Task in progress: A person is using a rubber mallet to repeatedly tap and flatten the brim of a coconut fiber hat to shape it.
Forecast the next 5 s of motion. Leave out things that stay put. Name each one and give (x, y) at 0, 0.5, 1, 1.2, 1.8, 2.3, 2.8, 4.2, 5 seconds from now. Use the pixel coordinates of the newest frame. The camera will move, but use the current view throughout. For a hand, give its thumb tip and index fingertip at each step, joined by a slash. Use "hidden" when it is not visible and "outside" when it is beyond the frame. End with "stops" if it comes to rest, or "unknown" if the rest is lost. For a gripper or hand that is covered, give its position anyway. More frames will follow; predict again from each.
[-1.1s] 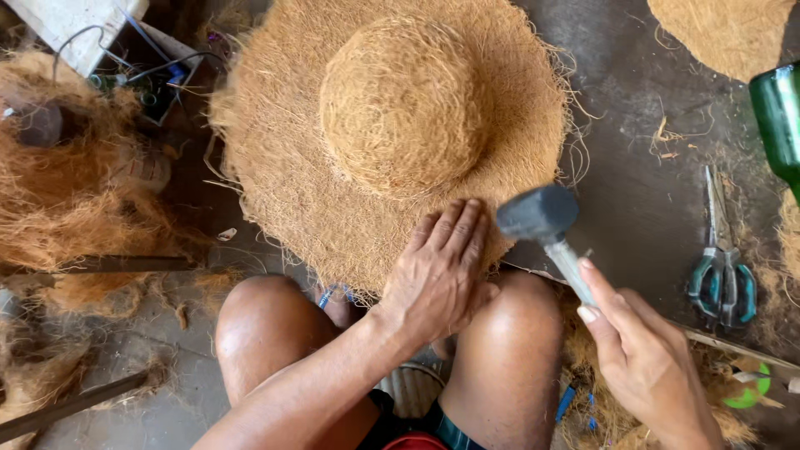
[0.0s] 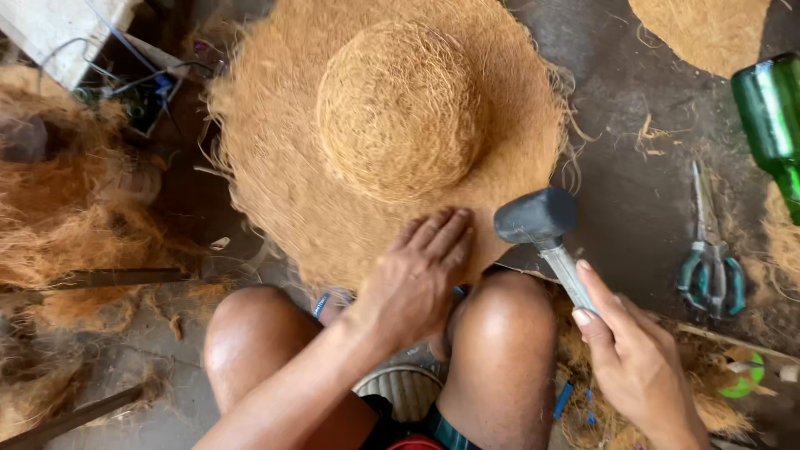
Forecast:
black rubber mallet with gray handle: (552, 250) (560, 235) (546, 256) (558, 270) (548, 234) (523, 233) (542, 276) (508, 211) (557, 263)
left hand: (449, 284)/(472, 228) (462, 272)/(461, 228) (458, 264)/(461, 227) (473, 276)/(463, 227) (457, 264)/(451, 216) (454, 262)/(449, 225) (441, 264)/(451, 222) (461, 249)/(453, 211) (465, 250)/(458, 211)
right hand: (584, 317)/(582, 265) (574, 294)/(580, 254) (582, 317)/(575, 274) (590, 334)/(587, 292) (584, 302)/(581, 258) (568, 301)/(555, 253) (578, 347)/(567, 294) (561, 275)/(539, 229) (584, 315)/(576, 279)

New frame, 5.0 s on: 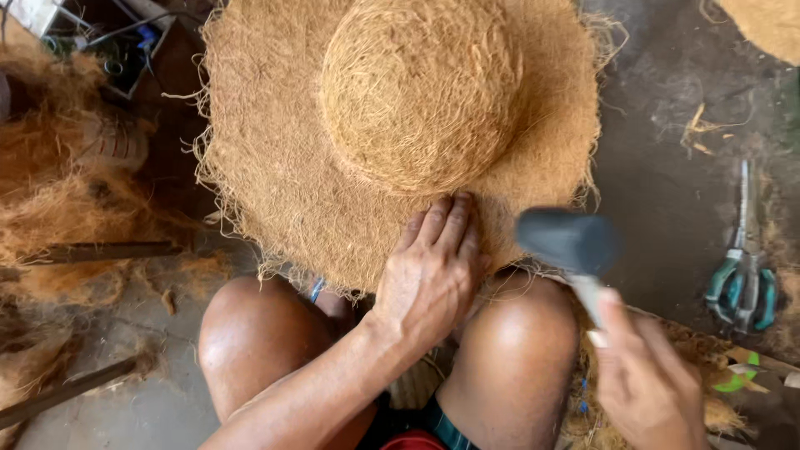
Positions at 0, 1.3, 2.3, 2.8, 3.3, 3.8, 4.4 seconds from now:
round wide-brimmed coconut fiber hat: (418, 95) (411, 95) (423, 94) (403, 98) (398, 95) (414, 98) (414, 124)
black rubber mallet with gray handle: (580, 276) (592, 201) (597, 172) (629, 239) (595, 219) (629, 236) (664, 206)
left hand: (480, 259)/(474, 214) (463, 248)/(461, 214) (510, 293)/(511, 215) (475, 293)/(480, 231) (480, 281)/(494, 224) (502, 293)/(496, 246) (442, 204)/(321, 42)
right hand: (606, 336)/(602, 297) (597, 274)/(611, 230) (618, 252)/(625, 190) (646, 314)/(664, 260) (607, 294)/(627, 250) (641, 311)/(662, 256) (643, 273)/(676, 225)

